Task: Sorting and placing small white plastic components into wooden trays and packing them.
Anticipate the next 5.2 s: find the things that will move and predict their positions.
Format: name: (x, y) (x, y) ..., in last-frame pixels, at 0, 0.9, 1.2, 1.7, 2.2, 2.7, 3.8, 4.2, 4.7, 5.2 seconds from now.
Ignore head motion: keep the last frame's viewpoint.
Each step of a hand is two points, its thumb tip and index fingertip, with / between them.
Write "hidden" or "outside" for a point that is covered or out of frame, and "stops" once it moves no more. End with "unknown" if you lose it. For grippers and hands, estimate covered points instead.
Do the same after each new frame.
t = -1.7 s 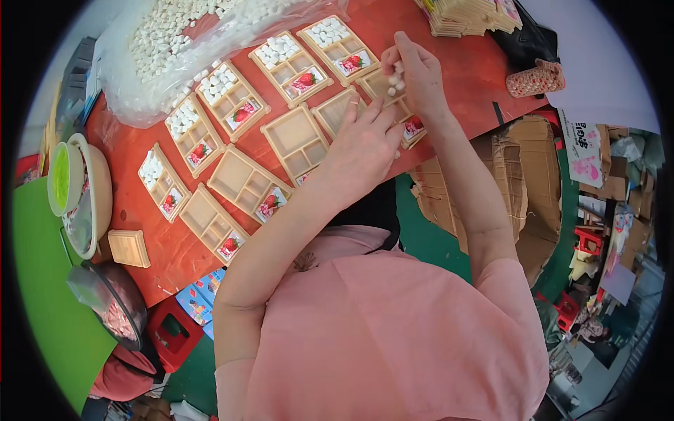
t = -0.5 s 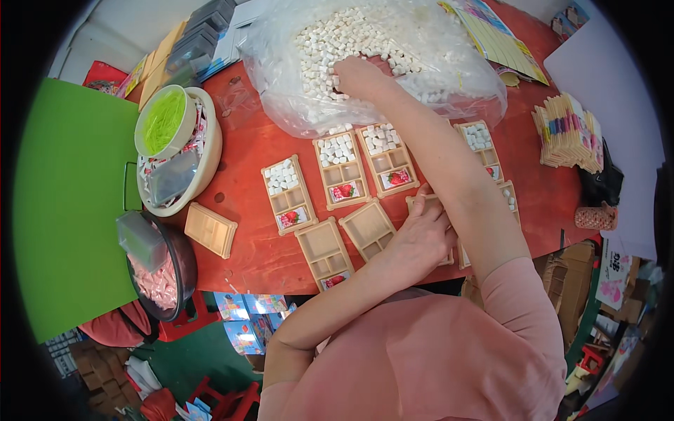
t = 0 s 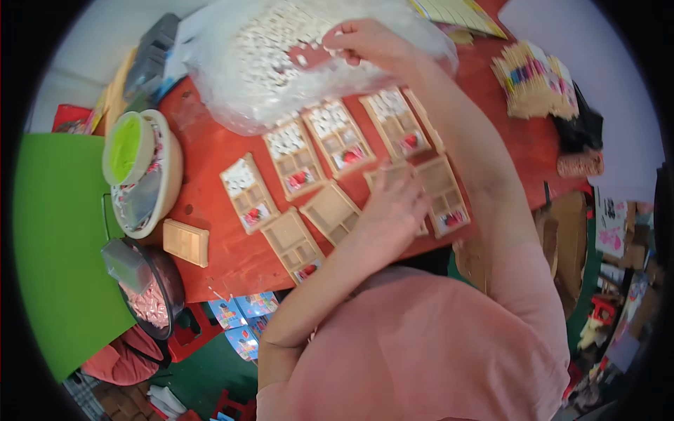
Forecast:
handful of small white pieces: (342, 48) (468, 156) stops
handful of small white pieces: hidden hidden hidden hidden hidden hidden (247, 69) (233, 55) (420, 156) (439, 168)
left hand: (414, 214)/(425, 194) (457, 199)/(465, 182) (457, 200)/(460, 177) (436, 216)/(441, 196) (412, 126)/(386, 96) (380, 127)/(377, 108) (243, 78)/(245, 75) (240, 59)/(237, 50) (424, 164)/(428, 157) (434, 180)/(442, 171)
right hand: (324, 42)/(323, 47) (474, 161)/(473, 154) (467, 139)/(464, 136) (411, 114)/(415, 110) (480, 164)/(482, 159) (474, 155)/(474, 149) (482, 148)/(479, 145) (476, 153)/(475, 148) (474, 145)/(471, 140) (474, 158)/(473, 151)

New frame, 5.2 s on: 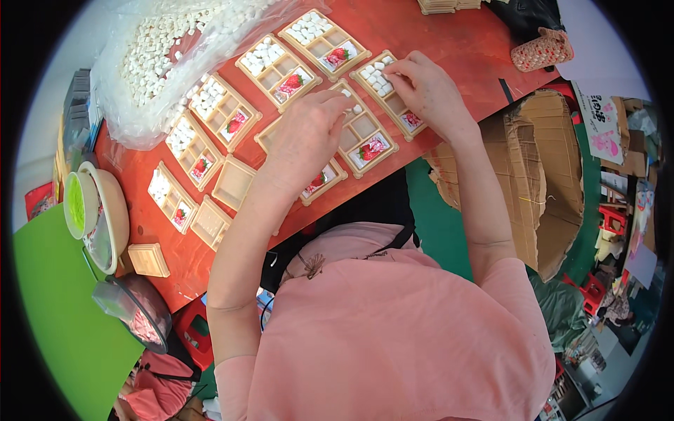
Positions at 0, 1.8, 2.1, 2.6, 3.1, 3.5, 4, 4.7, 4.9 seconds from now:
wooden compartment tray with strawberry packet: (392, 96) (392, 96) (397, 98) (416, 105) (407, 100) (405, 100) (400, 101) (393, 100) (385, 92)
handful of small white pieces: hidden (291, 32) (385, 77) (405, 79) (395, 72) (381, 77) stops
left hand: (341, 117)/(348, 103) (323, 173)/(324, 161) (383, 124)/(386, 108) (404, 119)/(406, 92) (410, 136)/(402, 102) (407, 131)/(400, 107) (414, 141)/(405, 108) (420, 149)/(406, 102) (414, 142)/(392, 93)
right hand: (395, 76)/(394, 69) (278, 31)/(275, 35) (392, 74)/(389, 69) (412, 64)/(408, 59) (400, 64)/(398, 57) (404, 64)/(399, 62) (403, 67)/(397, 64) (406, 67)/(401, 66) (414, 68)/(404, 63)

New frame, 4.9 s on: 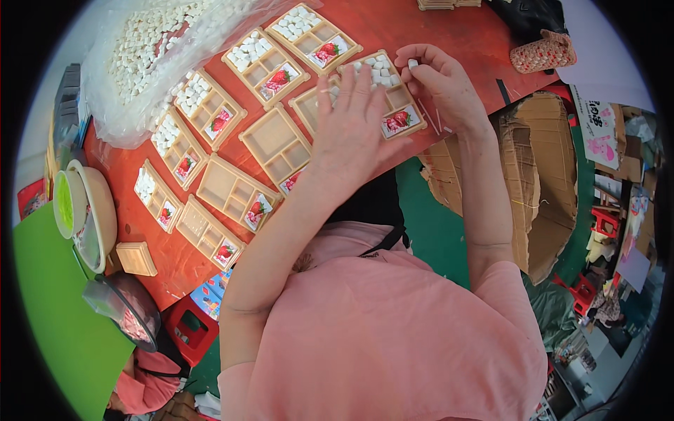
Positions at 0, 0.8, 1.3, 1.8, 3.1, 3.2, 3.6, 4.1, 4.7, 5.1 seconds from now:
handful of small white pieces: hidden hidden hidden (159, 39) (313, 108) (313, 109) (316, 114) stops
left hand: (404, 140)/(383, 89) (388, 155)/(369, 110) (353, 207)/(344, 182) (281, 207)/(268, 189) (361, 196)/(357, 165) (358, 191)/(350, 162) (348, 164)/(336, 134) (347, 155)/(333, 127) (343, 162)/(329, 137) (345, 161)/(332, 135)
right hand: (407, 63)/(397, 59) (382, 79)/(380, 69) (314, 110)/(313, 99) (160, 46)/(164, 38) (326, 115)/(313, 93) (328, 113)/(316, 91) (343, 100)/(342, 93) (337, 98)/(339, 94) (337, 110)/(331, 102) (349, 114)/(351, 109)

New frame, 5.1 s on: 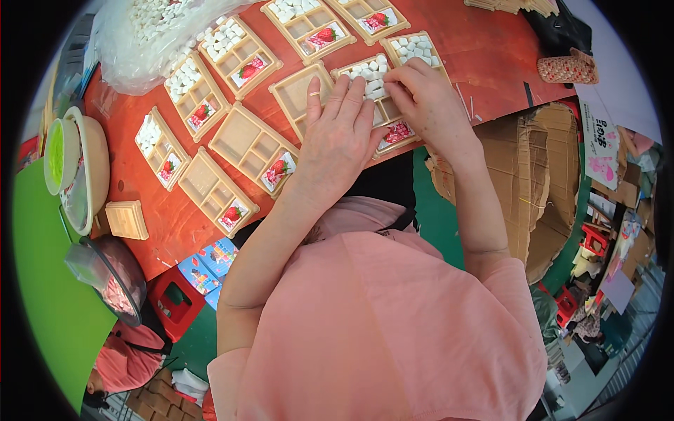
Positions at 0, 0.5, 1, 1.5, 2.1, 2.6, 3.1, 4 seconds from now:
handful of small white pieces: hidden hidden hidden hidden hidden outside (232, 9) (299, 87)
left hand: (378, 131)/(371, 102) (345, 122)/(353, 99) (396, 122)/(386, 81) (395, 155)/(383, 109) (293, 158)/(280, 132) (278, 153)/(267, 132) (283, 147)/(276, 127) (331, 129)/(316, 101)
right hand: (391, 85)/(392, 80) (373, 118)/(381, 114) (414, 113)/(416, 111) (322, 68)/(328, 64) (173, 3)/outside outside (231, 23)/(229, 21) (334, 85)/(305, 74)

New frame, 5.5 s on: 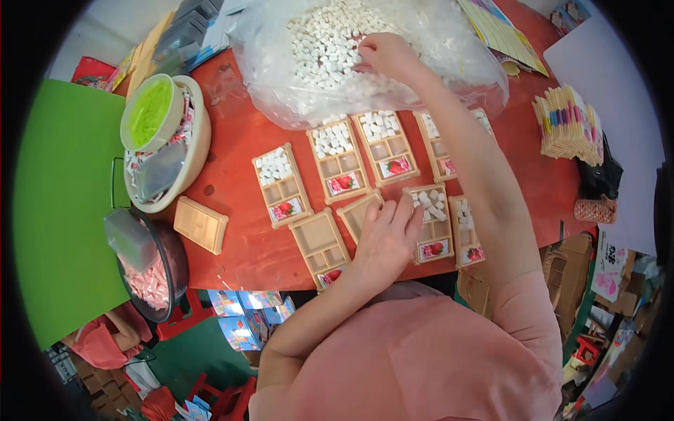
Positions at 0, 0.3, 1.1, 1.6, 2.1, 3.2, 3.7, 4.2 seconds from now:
handful of small white pieces: (361, 51) (296, 57) (442, 182) (437, 203) (435, 197) (457, 198) (424, 203) (385, 210)
left hand: (405, 234)/(418, 206) (388, 239)/(397, 213) (400, 226)/(407, 211) (417, 226)/(419, 209) (433, 241)/(430, 219) (419, 229)/(426, 215) (393, 199)/(405, 191) (354, 213)/(359, 199)
right hand: (352, 51)/(362, 43) (299, 66)/(304, 57) (428, 187)/(426, 179) (433, 208)/(429, 187) (433, 198)/(432, 187) (446, 194)/(445, 183) (423, 207)/(426, 202) (373, 217)/(374, 206)

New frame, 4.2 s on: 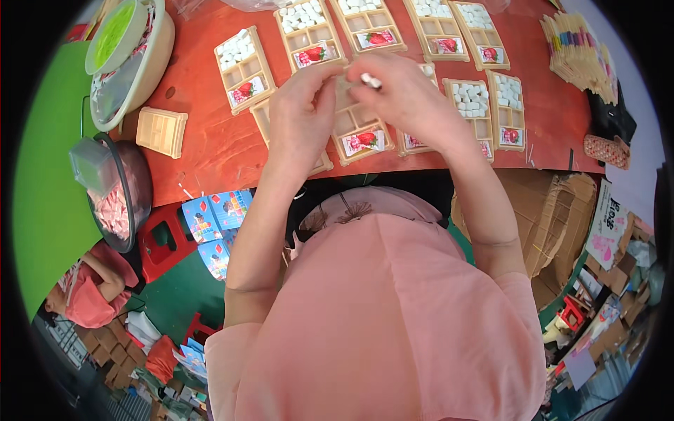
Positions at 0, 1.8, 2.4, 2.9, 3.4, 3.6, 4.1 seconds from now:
handful of small white pieces: (371, 80) (332, 91) hidden hidden hidden hidden hidden
handful of small white pieces: hidden (356, 57) (368, 77) (381, 73) (393, 68) (368, 73) hidden
left hand: (332, 85)/(338, 68) (360, 165)/(356, 133) (373, 143)/(352, 112) (387, 146)/(366, 106) (372, 138)/(347, 103) (326, 134)/(309, 113) (301, 144)/(282, 121)
right hand: (356, 88)/(357, 77) (332, 68)/(323, 56) (359, 78)/(359, 69) (363, 77)/(360, 68) (385, 34)/(364, 44) (359, 32)/(338, 48) (259, 125)/(261, 118)

